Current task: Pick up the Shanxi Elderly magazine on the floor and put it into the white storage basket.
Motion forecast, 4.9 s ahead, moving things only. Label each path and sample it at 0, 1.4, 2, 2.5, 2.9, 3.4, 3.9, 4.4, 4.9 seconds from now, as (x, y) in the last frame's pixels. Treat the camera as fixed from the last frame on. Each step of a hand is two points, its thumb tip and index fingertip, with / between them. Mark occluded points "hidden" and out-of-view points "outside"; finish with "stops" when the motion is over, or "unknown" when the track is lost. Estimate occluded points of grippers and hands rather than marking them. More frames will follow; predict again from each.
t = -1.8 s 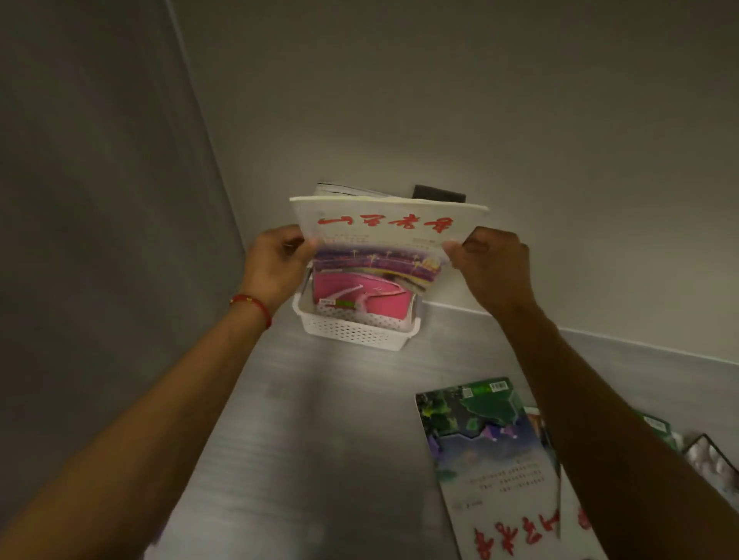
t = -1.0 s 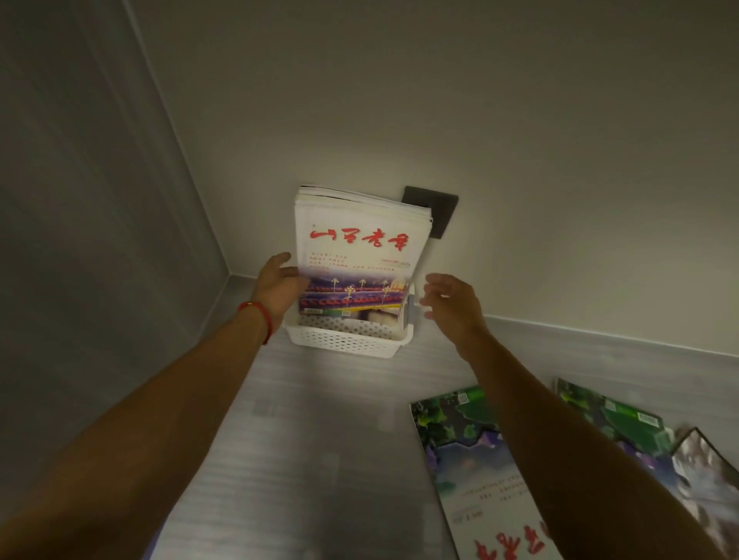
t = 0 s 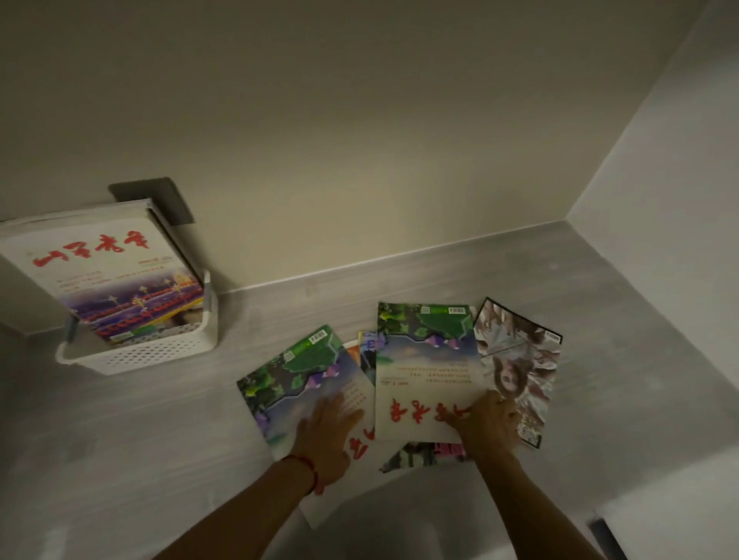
Shanxi Elderly magazine with green cover: (427, 372) (257, 343) (35, 265) (50, 271) (98, 281) (108, 278) stops
Shanxi Elderly magazine with green cover: (318, 416) (318, 416) (318, 416) (318, 416) (318, 416) (318, 416) (323, 421) (344, 380) (237, 343)
left hand: (342, 450)/(359, 406) (229, 332)/(231, 318) outside (1, 287)/outside (49, 293)/(50, 290) (147, 371)/(146, 343) (294, 446)/(309, 412) (305, 341)/(314, 335) (146, 318)/(152, 302)
right hand: (441, 415)/(490, 397) (346, 309)/(334, 300) (135, 238)/(155, 238) (130, 248)/(144, 256) (165, 278)/(162, 263) (345, 402)/(357, 375) (357, 419)/(366, 404) (362, 310)/(360, 282) (283, 316)/(280, 310)

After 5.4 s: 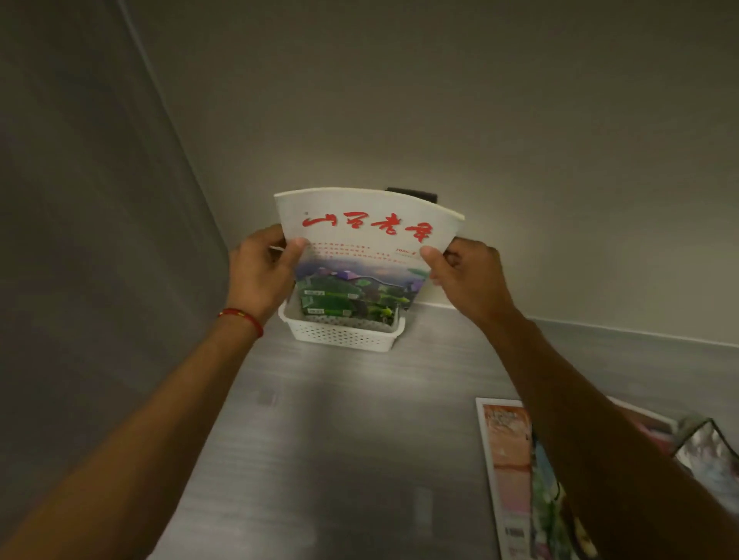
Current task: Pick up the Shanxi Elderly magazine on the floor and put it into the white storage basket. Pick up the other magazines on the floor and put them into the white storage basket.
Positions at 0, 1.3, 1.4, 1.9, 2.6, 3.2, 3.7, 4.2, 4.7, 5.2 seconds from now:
Shanxi Elderly magazine with green cover: (364, 248) (347, 267) stops
black-bordered magazine with illustrated girl: (709, 460) (709, 460) (709, 460) (723, 518) outside (509, 396) (356, 265) (336, 281) (344, 284) (344, 284)
Special Focus magazine with red and blue cover: (647, 425) (647, 425) (647, 425) (647, 425) (647, 425) (647, 425) (647, 425) (647, 425) (647, 425) (643, 479)
left hand: (302, 236)/(301, 228) (305, 290)/(290, 268) (319, 316)/(314, 287) (552, 514)/(566, 478) (697, 468)/(719, 412) (474, 382)/(484, 388) (308, 259)/(310, 263) (300, 276)/(307, 276) (305, 294)/(308, 282) (523, 489)/(536, 457)
right hand: (427, 247)/(428, 244) (454, 322)/(444, 313) (495, 365)/(484, 353) outside outside (565, 412)/(554, 383) (401, 275)/(402, 284) (380, 279)/(378, 282) (421, 329)/(416, 306) (644, 517)/(699, 533)

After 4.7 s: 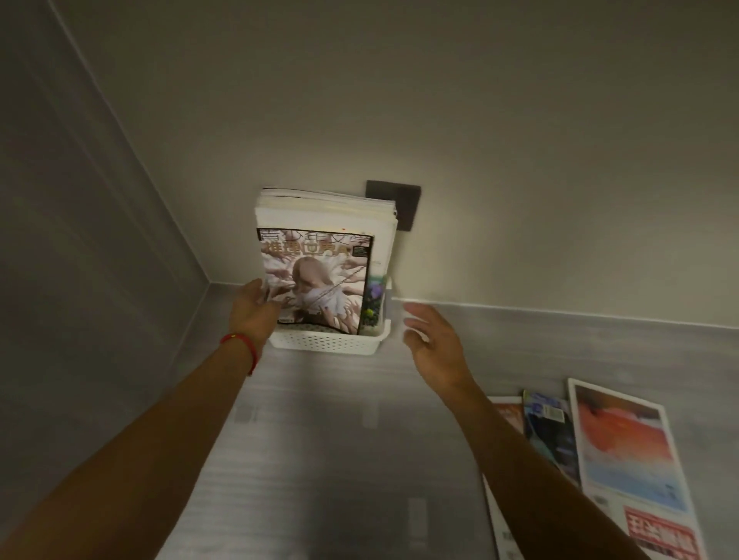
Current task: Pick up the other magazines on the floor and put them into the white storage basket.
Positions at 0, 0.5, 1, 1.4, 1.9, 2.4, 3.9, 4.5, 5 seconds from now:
Special Focus magazine with red and blue cover: (633, 468) (665, 481) (700, 496) outside (477, 381) (316, 262) (322, 272) stops
English magazine with woman in hat: (552, 433) (552, 433) (552, 433) (552, 433) (552, 433) (552, 433) (597, 493) (635, 510) (678, 499)
left hand: (281, 301)/(283, 288) (522, 494)/(533, 459) (550, 515)/(556, 483) (631, 421)/(627, 355) (396, 340)/(398, 324) (262, 251)/(270, 245) (494, 503)/(511, 465) (521, 489)/(537, 450) (517, 397)/(531, 399)
right hand: (409, 333)/(403, 308) (641, 509)/(692, 520) (698, 525)/(704, 511) outside/(734, 416) (550, 331)/(535, 310) (376, 263)/(378, 263) (589, 512)/(644, 526) (649, 511)/(649, 487) (608, 389)/(612, 357)

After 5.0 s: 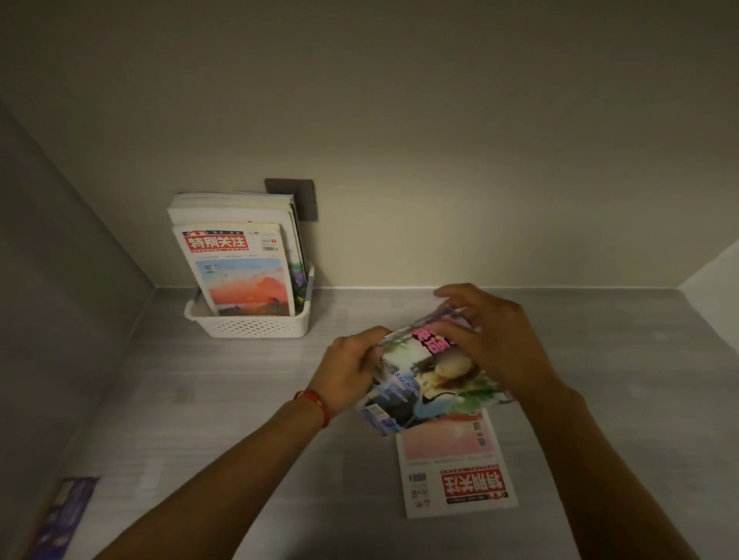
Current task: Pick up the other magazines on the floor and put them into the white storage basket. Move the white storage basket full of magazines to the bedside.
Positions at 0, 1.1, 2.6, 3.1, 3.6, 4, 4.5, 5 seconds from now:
English magazine with woman in hat: (430, 375) (223, 275) (231, 280) (231, 280) (231, 280) (231, 280) hidden hidden
Special Focus magazine with pink cover: (454, 460) hidden (445, 422) (385, 366) (215, 250) (211, 260) (226, 266) (236, 271)
left hand: (380, 341)/(395, 343) (198, 281)/(205, 283) (408, 411)/(427, 375) (349, 334)/(363, 328) (188, 253)/(191, 247) (184, 264)/(188, 266) (199, 272)/(186, 273) (225, 296)/(228, 269)
right hand: (434, 320)/(438, 295) (277, 270)/(280, 275) (476, 425)/(472, 415) (449, 297)/(460, 278) (279, 258)/(283, 259) (268, 258)/(273, 267) (277, 279)/(288, 270) (270, 282)/(289, 261)

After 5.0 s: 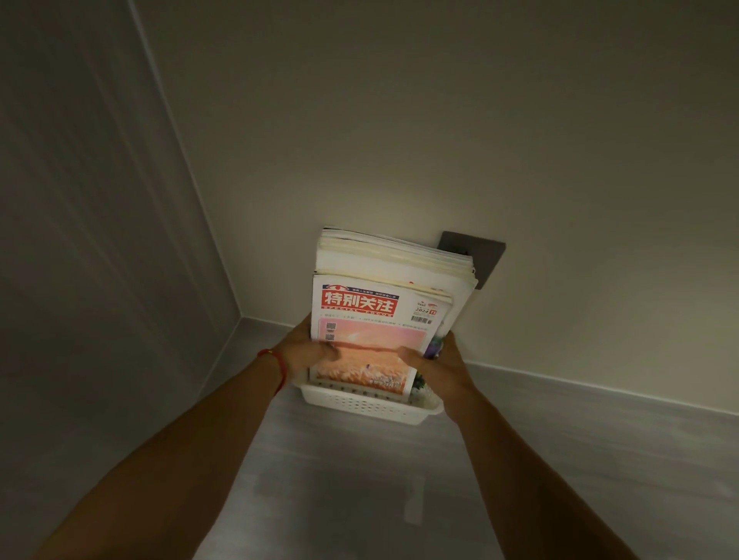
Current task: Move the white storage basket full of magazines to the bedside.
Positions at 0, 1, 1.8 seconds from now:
Special Focus magazine with pink cover: (372, 338) outside outside
white storage basket of magazines: (367, 401) outside outside
left hand: (339, 359)/(346, 323) outside outside
right hand: (399, 353)/(422, 327) outside/(332, 492) outside

